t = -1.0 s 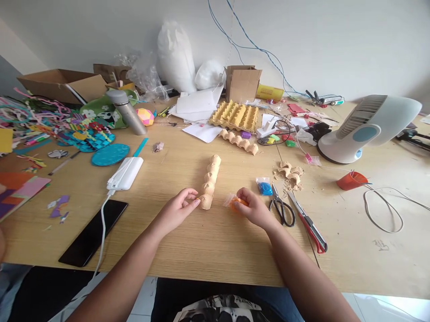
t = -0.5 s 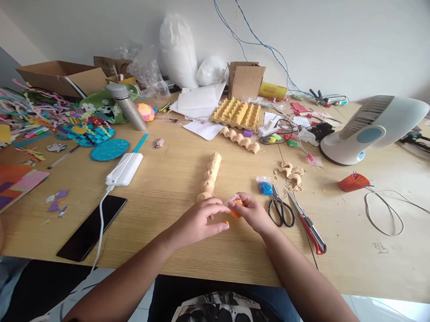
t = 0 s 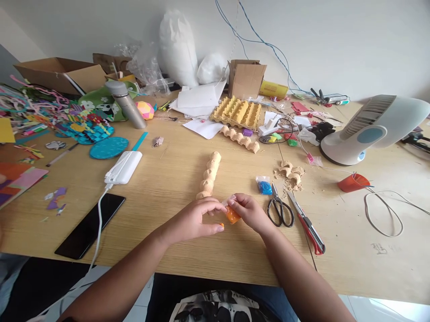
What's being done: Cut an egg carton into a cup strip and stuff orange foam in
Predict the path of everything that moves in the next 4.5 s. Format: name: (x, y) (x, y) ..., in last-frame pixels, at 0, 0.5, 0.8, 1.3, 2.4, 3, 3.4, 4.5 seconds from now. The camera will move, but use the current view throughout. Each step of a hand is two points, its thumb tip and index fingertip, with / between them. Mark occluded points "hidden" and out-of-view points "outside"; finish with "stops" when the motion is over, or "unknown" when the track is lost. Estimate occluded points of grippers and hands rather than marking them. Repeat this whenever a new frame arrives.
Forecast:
beige egg carton cup strip: (210, 176) (210, 176) (220, 179) (220, 173) (241, 168) (240, 166) (237, 168) (235, 168)
small plastic bag of orange foam clay: (232, 212) (236, 205) (234, 204) (231, 202) (231, 202) hidden hidden hidden
piece of orange foam clay: (222, 225) (199, 198) (207, 195) (211, 196) hidden (232, 197) stops
left hand: (222, 226)/(225, 212) (202, 196)/(200, 197) (210, 191)/(208, 193) (214, 192)/(214, 195) (225, 192)/(235, 186) (234, 199)/(232, 192) (233, 201)/(230, 194) (230, 200)/(226, 193)
right hand: (227, 200)/(228, 209) (230, 199)/(225, 195) (229, 205)/(223, 202) (230, 198)/(231, 197) (243, 190)/(242, 188) (240, 192)/(239, 189) (240, 193)/(239, 190) (240, 192)/(236, 192)

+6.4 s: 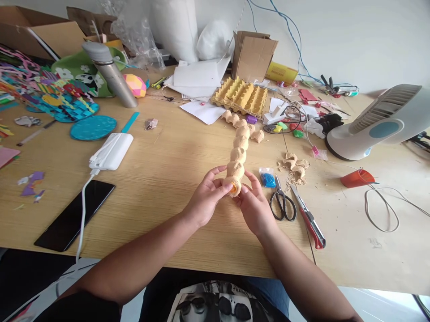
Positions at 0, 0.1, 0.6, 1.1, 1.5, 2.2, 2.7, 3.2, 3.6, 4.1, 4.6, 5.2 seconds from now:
left hand: (233, 183)/(227, 168) (234, 185)/(228, 170) (233, 186)/(225, 171) (233, 187)/(224, 170) (234, 188)/(224, 171) (233, 189)/(228, 168) (229, 185)/(222, 162) (235, 192)/(221, 161) (233, 191)/(223, 163) (233, 188)/(224, 165) (234, 187)/(228, 168) (236, 191)/(225, 168)
right hand: (240, 186)/(244, 171) (234, 190)/(245, 170) (238, 191)/(241, 183) (243, 190)/(244, 183) (248, 189)/(247, 182) (251, 188)/(248, 183) (250, 188)/(245, 183) (236, 195)/(242, 185) (240, 195)/(243, 189) (244, 190)/(247, 185) (245, 189)/(248, 188) (242, 192)/(245, 191)

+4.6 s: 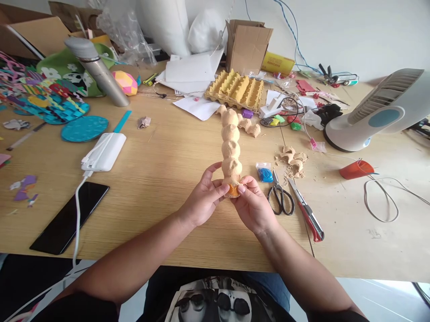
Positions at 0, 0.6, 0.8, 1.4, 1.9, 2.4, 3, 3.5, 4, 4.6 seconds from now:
left hand: (229, 183)/(223, 164) (230, 187)/(220, 164) (229, 185)/(219, 165) (226, 183)/(220, 163) (232, 192)/(218, 163) (230, 190)/(217, 168) (226, 181)/(222, 163) (230, 184)/(221, 167) (227, 183)/(222, 169) (225, 180)/(222, 168)

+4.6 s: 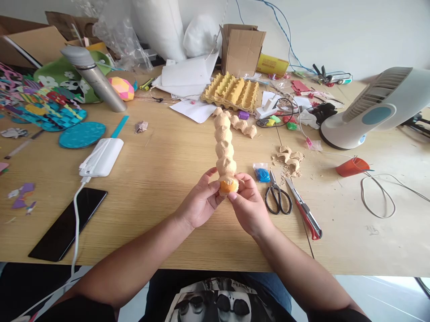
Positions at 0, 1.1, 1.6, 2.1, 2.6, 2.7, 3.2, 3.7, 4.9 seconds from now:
left hand: (221, 181)/(218, 170) (221, 183)/(222, 167) (222, 182)/(220, 168) (221, 182)/(222, 167) (219, 182)/(222, 166) (219, 182)/(222, 166) (221, 183)/(220, 165) (224, 187)/(219, 168) (227, 191)/(217, 165)
right hand: (231, 191)/(237, 178) (238, 189)/(243, 187) (224, 196)/(241, 183) (229, 195)/(242, 188) (236, 190)/(242, 188) (237, 188)/(241, 186) (237, 186)/(242, 181) (233, 189)/(241, 188) (233, 186)/(242, 187)

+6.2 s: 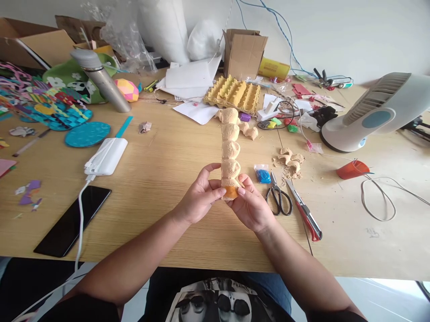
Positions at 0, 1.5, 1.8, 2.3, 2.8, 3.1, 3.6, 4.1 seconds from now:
beige egg carton cup strip: (230, 153) (231, 155) (226, 155) (216, 154) (216, 154) (218, 155) (219, 158) (225, 157)
left hand: (226, 188)/(222, 166) (225, 186)/(220, 163) (222, 179)/(221, 165) stops
right hand: (238, 187)/(241, 182) (242, 184)/(243, 182) (240, 185)/(239, 182) (226, 194)/(240, 177) (228, 195)/(241, 181) (225, 195)/(242, 180) (228, 198)/(244, 179) (235, 195)/(244, 183)

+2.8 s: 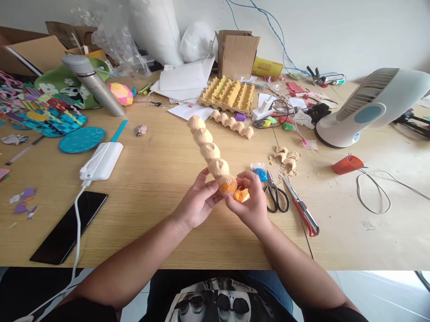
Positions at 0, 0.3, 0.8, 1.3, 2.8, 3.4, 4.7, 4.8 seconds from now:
beige egg carton cup strip: (211, 154) (213, 155) (214, 158) (219, 157) (221, 154) (223, 153) (228, 153) (227, 153)
left hand: (219, 182)/(216, 169) (218, 181)/(216, 169) (218, 180)/(219, 169) (219, 180)/(222, 170) (220, 189)/(207, 166) (216, 186)/(208, 165) (219, 180)/(214, 168) (218, 179)/(214, 168)
right hand: (224, 194)/(236, 180) (221, 195)/(238, 179) (224, 197)/(240, 178) (230, 194)/(240, 182) (236, 183)/(239, 180) (236, 185)/(237, 182) (231, 188)/(239, 188) (233, 183)/(237, 185)

